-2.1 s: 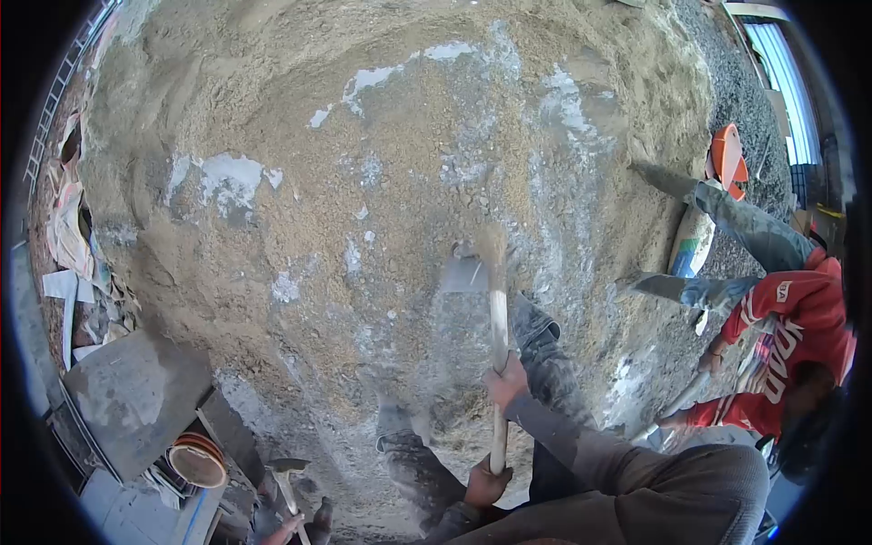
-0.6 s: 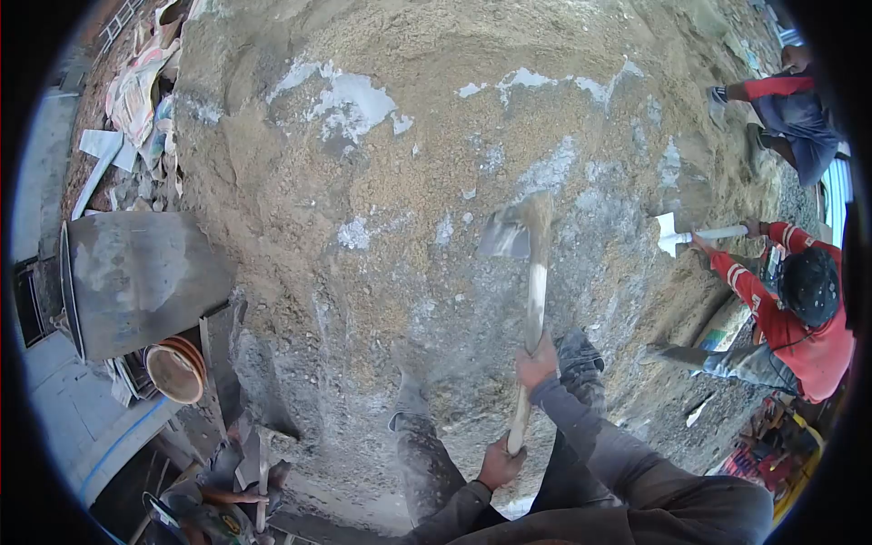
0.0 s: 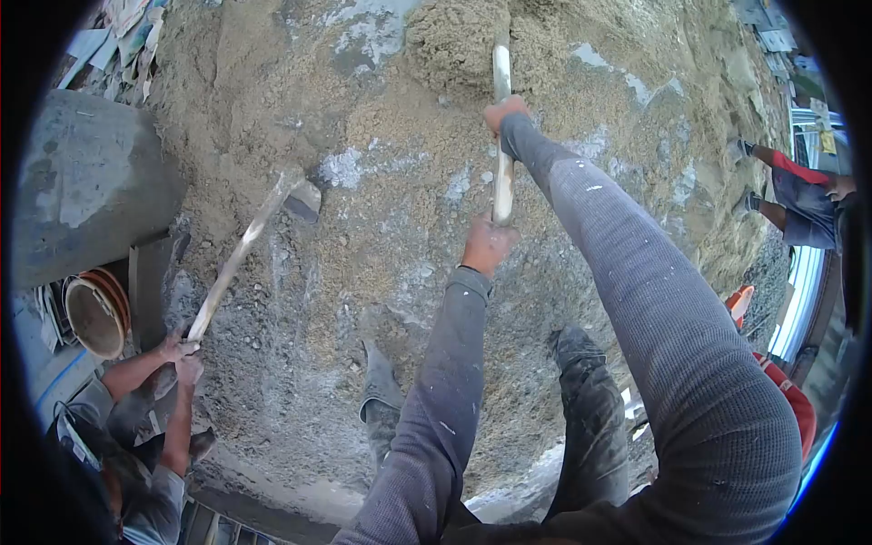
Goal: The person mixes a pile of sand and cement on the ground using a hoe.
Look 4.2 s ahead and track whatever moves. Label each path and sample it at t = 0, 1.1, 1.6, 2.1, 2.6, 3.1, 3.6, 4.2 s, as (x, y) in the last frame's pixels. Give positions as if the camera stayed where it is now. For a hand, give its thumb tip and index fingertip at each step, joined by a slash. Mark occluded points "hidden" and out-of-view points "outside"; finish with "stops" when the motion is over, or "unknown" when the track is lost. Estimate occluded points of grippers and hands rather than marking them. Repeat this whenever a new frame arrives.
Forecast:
wooden-handled hoe: (503, 90) outside (409, 95) (489, 426) (700, 45) (583, 149) (518, 447) (564, 33)
left hand: (517, 233)/(509, 223) (507, 116)/(498, 101) (456, 231)/(449, 228) outside (653, 188)/(647, 172) (592, 291)/(583, 285) outside (568, 99)/(560, 85)
right hand: (488, 111)/(498, 112) outside (411, 115)/(422, 109) (476, 440)/(486, 433) (674, 60)/(680, 64) (562, 165)/(567, 167) (495, 457)/(502, 452) (552, 20)/(557, 26)

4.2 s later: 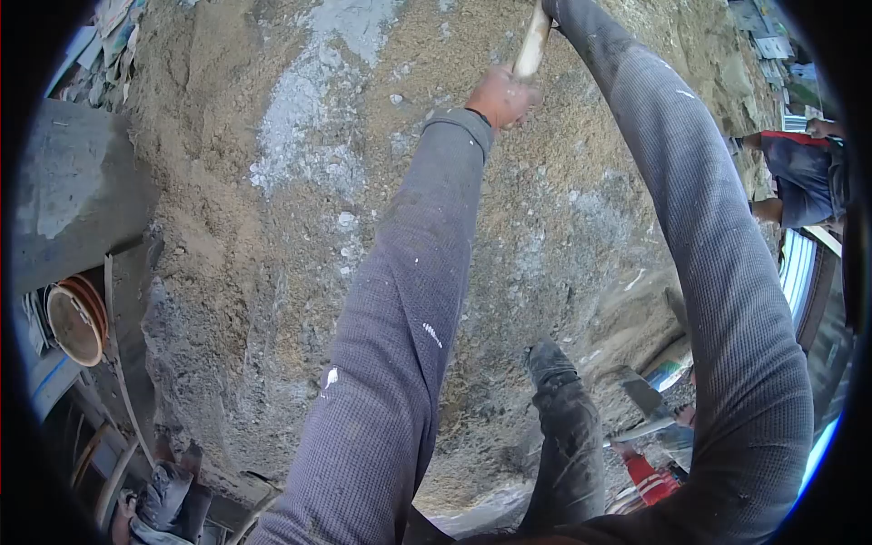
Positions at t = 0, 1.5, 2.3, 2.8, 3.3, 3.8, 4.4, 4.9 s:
wooden-handled hoe: (538, 27) hidden (307, 307) (373, 303) outside (351, 152) (361, 218) outside

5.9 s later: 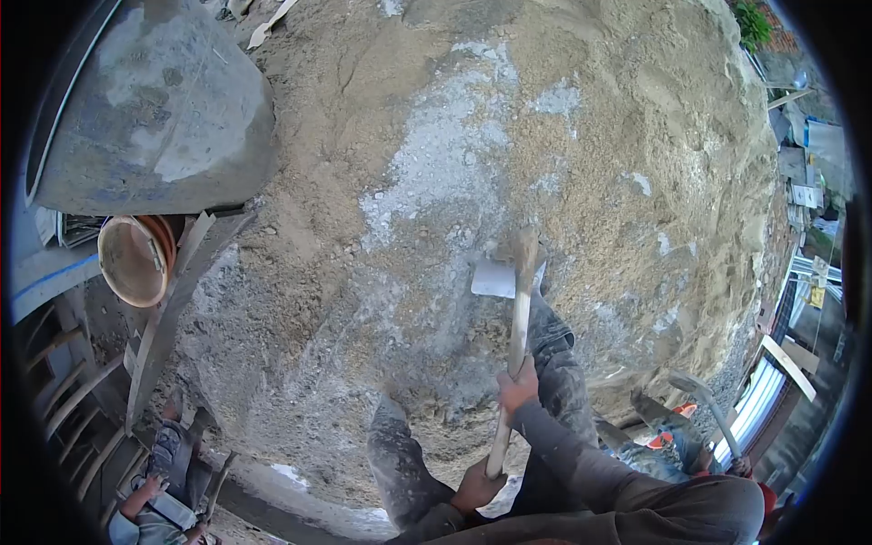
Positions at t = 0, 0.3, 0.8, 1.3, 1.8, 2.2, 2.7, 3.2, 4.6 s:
wooden-handled hoe: (519, 331) (521, 78) (472, 200) (487, 405) (555, 113) (522, 267) (493, 361) (422, 213) (590, 159)
left hand: (508, 475)/(503, 467) (524, 149)/(518, 140) (508, 315)/(504, 311) (476, 525)/(471, 521) (570, 171)/(564, 167) (530, 388)/(524, 383) (478, 506)/(477, 494) (452, 314)/(451, 311) (592, 207)/(588, 203)
right hand: (504, 373)/(516, 366) (516, 61)/(528, 56) (466, 213)/(475, 212) (471, 428)/(483, 422) (531, 90)/(542, 91) (512, 281)/(522, 280) (483, 396)/(496, 388) (427, 216)/(435, 216) (579, 141)/(586, 142)

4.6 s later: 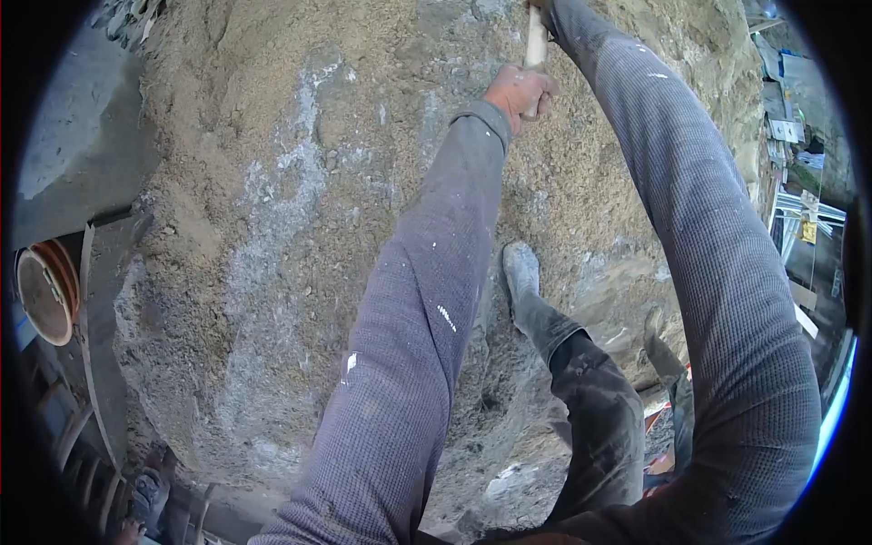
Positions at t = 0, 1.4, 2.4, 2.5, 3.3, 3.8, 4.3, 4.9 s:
wooden-handled hoe: (537, 27) (394, 495) outside outside outside outside outside outside
left hand: (555, 85)/(547, 80) outside outside outside outside unknown
right hand: (518, 17)/(530, 20) (406, 457)/(403, 460) outside outside outside outside outside outside

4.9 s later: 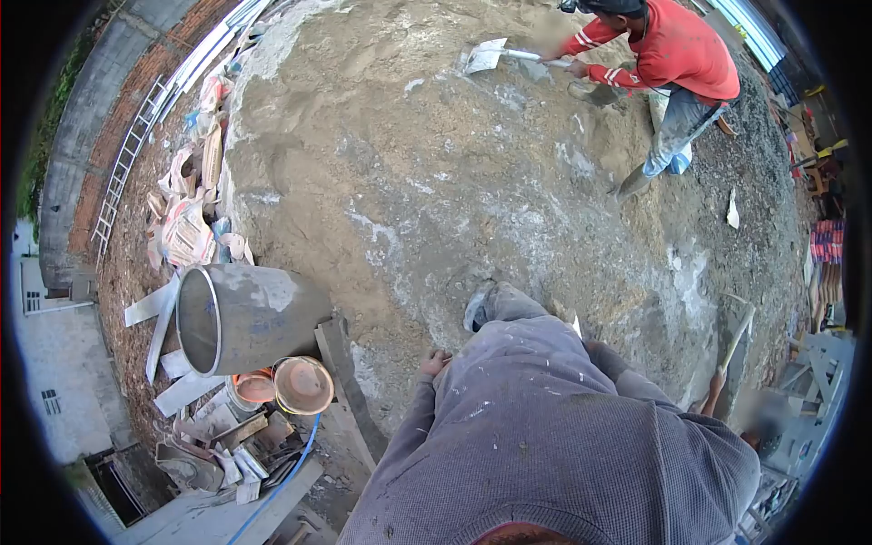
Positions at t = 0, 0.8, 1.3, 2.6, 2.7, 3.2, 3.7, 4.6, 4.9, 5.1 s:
wooden-handled hoe: (576, 328) (513, 180) (441, 33) (499, 125) (499, 118) (520, 13) (516, 105) (512, 77) (525, 123) (545, 66)
left hand: (438, 343)/(441, 341) (376, 273)/(385, 277) (353, 78)/(360, 81) (510, 110)/(507, 115) (512, 109)/(509, 115) (522, 41)/(520, 42) (517, 88)/(513, 90) (520, 101)/(517, 102) (526, 101)/(522, 103) (540, 87)/(536, 88)
right hand: (575, 361)/(580, 357) (506, 194)/(516, 200) (435, 39)/(442, 44) (498, 145)/(503, 149) (497, 130)/(501, 134) (517, 11)/(520, 14) (510, 124)/(513, 129) (507, 84)/(511, 87) (515, 141)/(519, 146) (538, 71)/(542, 73)

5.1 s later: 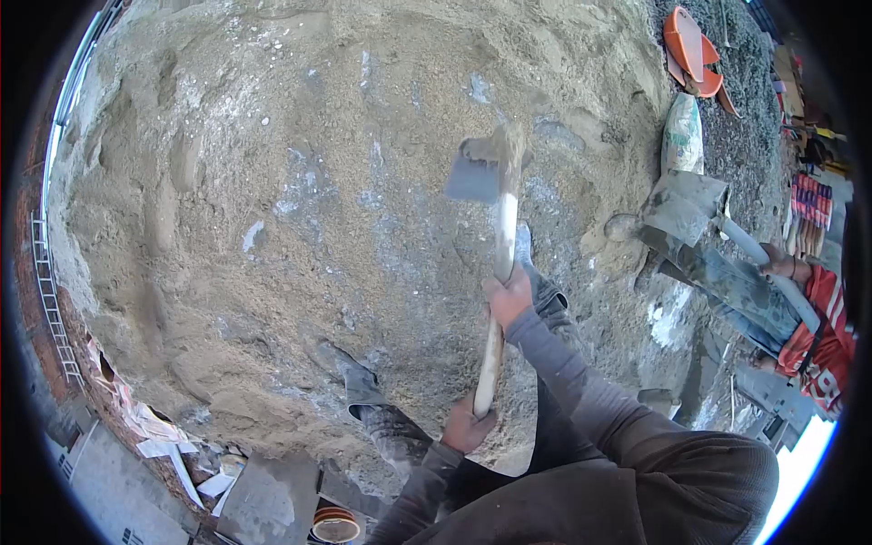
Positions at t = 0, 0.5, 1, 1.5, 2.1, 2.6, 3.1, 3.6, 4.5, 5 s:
wooden-handled hoe: (505, 248) (506, 168) (491, 364) (482, 120) (513, 321) (509, 276) (473, 273) (465, 407) (363, 369) (279, 345)
left hand: (497, 409)/(488, 405) (528, 288)/(521, 283) (502, 491)/(495, 489) (511, 233)/(506, 230) (509, 457)/(502, 452) (514, 387)/(508, 383) (479, 415)/(471, 402) (473, 520)/(469, 515) (426, 472)/(420, 469) (369, 450)/(360, 434)
right hand: (489, 281)/(498, 270) (493, 180)/(497, 181) (478, 381)/(484, 373) (473, 132)/(476, 135) (499, 345)/(506, 341) (499, 289)/(506, 288) (461, 299)/(467, 289) (457, 423)/(462, 425) (369, 379)/(378, 374) (282, 368)/(283, 350)

